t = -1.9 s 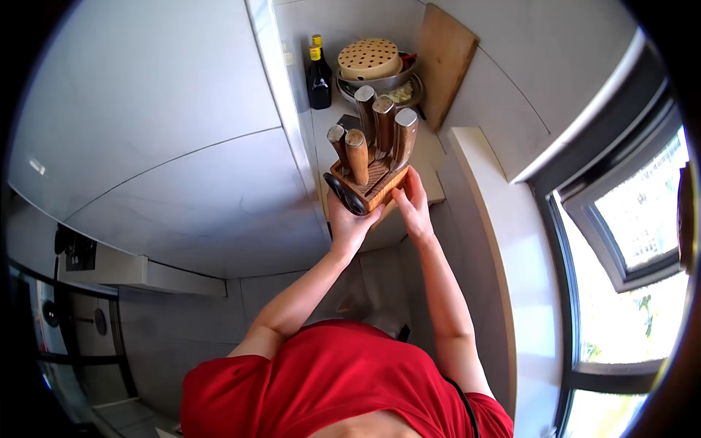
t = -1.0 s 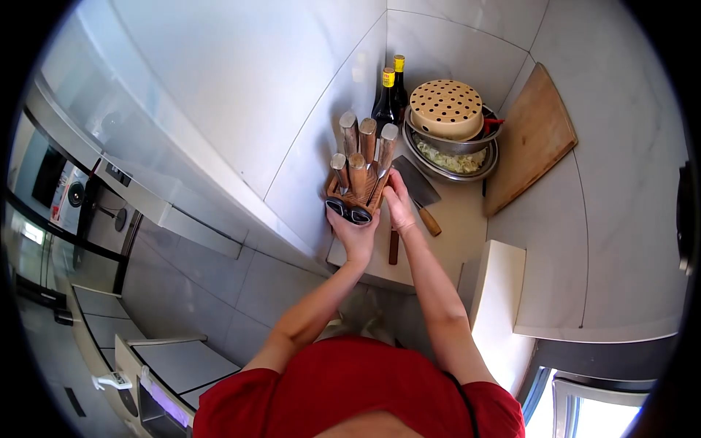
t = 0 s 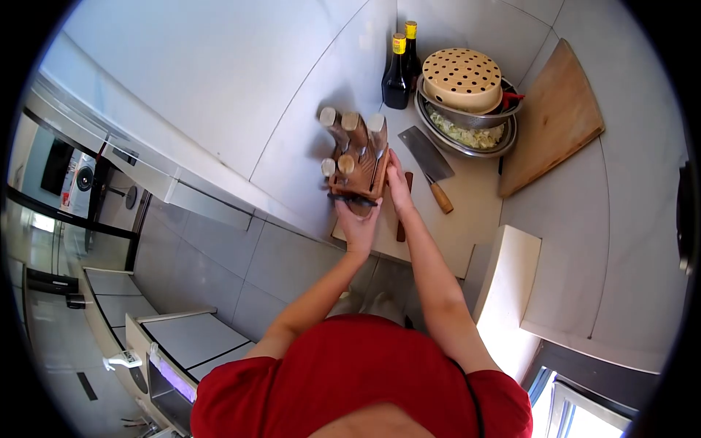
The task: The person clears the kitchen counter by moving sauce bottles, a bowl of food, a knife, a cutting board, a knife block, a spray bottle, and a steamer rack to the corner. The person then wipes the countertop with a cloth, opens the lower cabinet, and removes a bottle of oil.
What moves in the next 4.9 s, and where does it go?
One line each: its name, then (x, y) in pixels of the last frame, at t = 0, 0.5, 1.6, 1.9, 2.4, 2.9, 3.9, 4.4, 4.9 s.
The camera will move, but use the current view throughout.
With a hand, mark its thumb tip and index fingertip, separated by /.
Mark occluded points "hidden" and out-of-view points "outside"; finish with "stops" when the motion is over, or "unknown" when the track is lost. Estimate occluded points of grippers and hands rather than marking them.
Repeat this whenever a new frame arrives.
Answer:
wooden knife block with knives: (357, 170) (351, 167) (359, 198) (359, 198) (359, 198) hidden hidden hidden hidden
left hand: (379, 203)/(341, 186) (352, 201)/(354, 197) (339, 213)/(347, 207) (340, 247)/(360, 237) (196, 286)/(205, 271) (153, 353)/(150, 342) (157, 405)/(156, 399) (145, 375)/(148, 374) (128, 361)/(131, 368)
right hand: (389, 167)/(391, 150) (386, 179)/(383, 175) (408, 205)/(390, 195) (403, 269)/(386, 247) (219, 297)/(213, 279) (137, 326)/(139, 332) (131, 373)/(138, 380) (128, 350)/(134, 353) (124, 357)/(126, 359)

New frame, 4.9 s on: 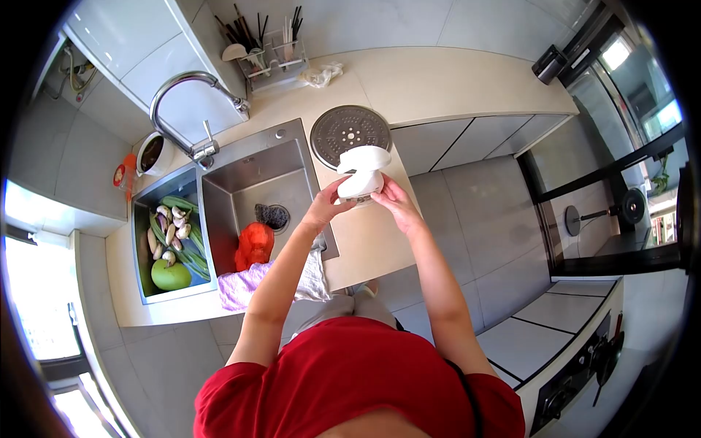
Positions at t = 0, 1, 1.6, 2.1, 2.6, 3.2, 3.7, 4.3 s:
white spray bottle: (361, 176) (488, 111) (453, 33) (432, 31) stops
left hand: (356, 205)/(351, 178) (489, 126)/(476, 113) (453, 42)/(443, 36) (434, 39)/(424, 34) (421, 89)/(411, 91) (318, 165)/(312, 171) (318, 152)/(315, 157) (355, 181)/(351, 179)
right hand: (374, 195)/(378, 173) (502, 123)/(494, 112) (464, 39)/(461, 34) (443, 36)/(439, 34) (448, 70)/(439, 72) (392, 113)/(386, 119) (389, 118)/(385, 121) (397, 114)/(390, 116)

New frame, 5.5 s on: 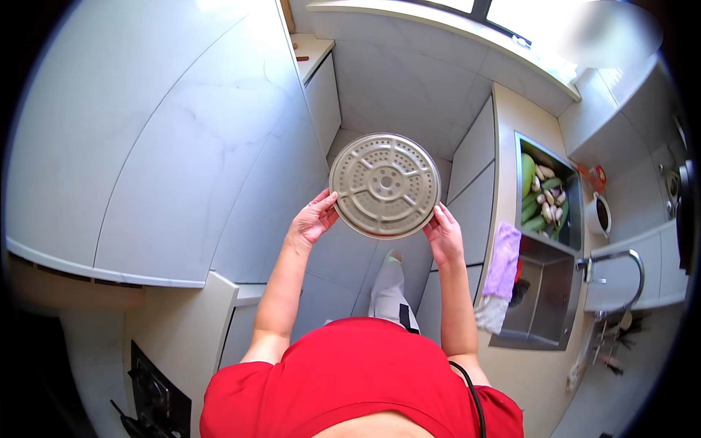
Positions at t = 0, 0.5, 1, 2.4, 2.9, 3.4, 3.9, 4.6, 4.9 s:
round perforated metal steamer rack: (384, 185) (362, 83) (341, 55) (321, 54) (314, 51) (316, 52) (316, 46) stops
left hand: (333, 195)/(336, 188) (328, 94)/(329, 93) (318, 65)/(318, 64) (314, 64)/(314, 65) (312, 65)/(310, 67) (316, 67)/(315, 69) (311, 61)/(311, 62) (307, 60)/(300, 63) (303, 60)/(292, 63)
right hand: (439, 208)/(433, 199) (402, 85)/(396, 84) (370, 49)/(365, 52) (335, 46)/(332, 49) (322, 39)/(318, 45) (302, 36)/(298, 41) (323, 41)/(319, 41) (316, 45)/(312, 46) (299, 42)/(294, 46)

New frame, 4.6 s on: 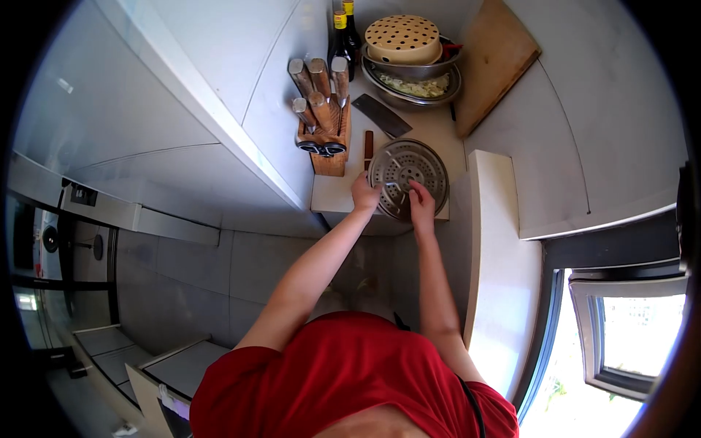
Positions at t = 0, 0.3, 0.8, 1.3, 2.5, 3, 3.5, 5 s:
wooden knife block with knives: (324, 126) (324, 126) (324, 122) (327, 120) (343, 119) stops
round perforated metal steamer rack: (409, 180) (405, 182) (405, 182) (405, 182) (404, 185) (401, 197) (308, 208) (312, 109)
left hand: (382, 183)/(373, 174) (361, 185)/(348, 169) (345, 159)/(308, 150) (344, 154)/(310, 148) (371, 196)/(357, 185) (375, 204)/(372, 191) (300, 231)/(291, 207) (307, 133)/(302, 126)
right hand: (413, 191)/(411, 182) (386, 163)/(385, 154) (349, 90)/(342, 92) (350, 87)/(342, 92) (425, 227)/(439, 228) (414, 243)/(417, 240) (330, 248)/(329, 244) (310, 155)/(311, 156)

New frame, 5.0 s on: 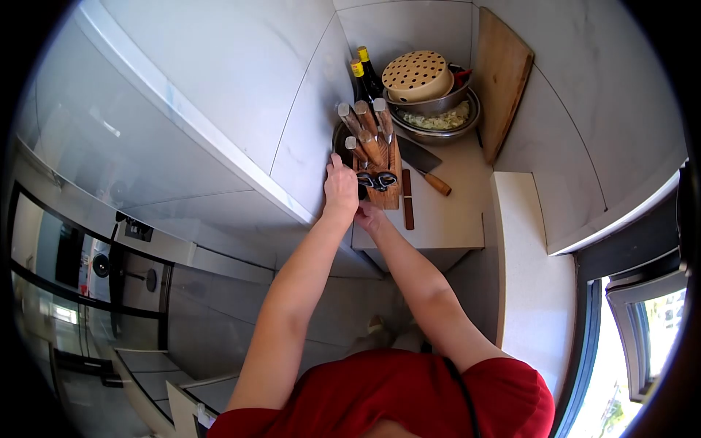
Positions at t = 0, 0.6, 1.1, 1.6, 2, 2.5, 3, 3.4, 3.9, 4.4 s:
wooden knife block with knives: (376, 159) (376, 159) (374, 160) (370, 161) (359, 158) (353, 155) (360, 159) stops
small knife with brown wooden sheath: (407, 198) (407, 198) (407, 198) (407, 198) (407, 198) (407, 198) (402, 189) (396, 179) (398, 188) (400, 182)
left hand: (346, 175)/(341, 170) (364, 222)/(360, 209) (366, 199)/(382, 208) (366, 198)/(381, 201) (358, 196)/(369, 193) (354, 194)/(365, 191) (405, 207)/(397, 202) (413, 189)/(404, 184) (424, 192)/(420, 189) (402, 203)/(402, 189)
right hand: (354, 197)/(355, 197) (367, 206)/(365, 204) (382, 195)/(397, 156) (380, 195)/(391, 154) (371, 188)/(383, 151) (367, 189)/(382, 153) (404, 219)/(412, 204) (434, 185)/(440, 171) (427, 213)/(434, 207) (426, 208)/(433, 195)

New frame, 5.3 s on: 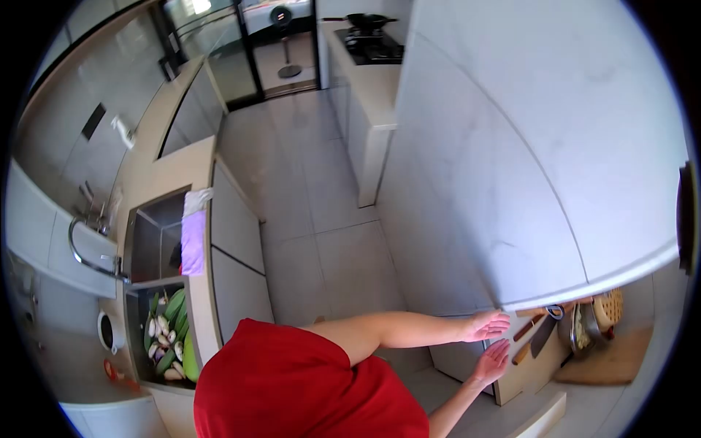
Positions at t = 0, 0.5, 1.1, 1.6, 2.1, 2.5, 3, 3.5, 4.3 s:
white-grey cloth: (198, 200) (198, 200) (198, 200) (198, 200) (198, 200) (198, 200) (198, 200) (191, 209) (171, 185)
left hand: (501, 310)/(509, 320) (331, 179)/(348, 173) (170, 215)/(172, 201) (150, 252)/(150, 240) (147, 255)/(151, 247) (154, 253)/(154, 243) (149, 237)/(151, 229) (180, 228)/(178, 228) (168, 208)/(164, 213)
right hand: (510, 355)/(509, 343) (386, 198)/(379, 189) (196, 176)/(189, 183) (167, 215)/(166, 224) (162, 218)/(161, 227) (165, 200)/(165, 210) (166, 188)/(165, 197) (182, 211)/(178, 211) (170, 171)/(169, 172)

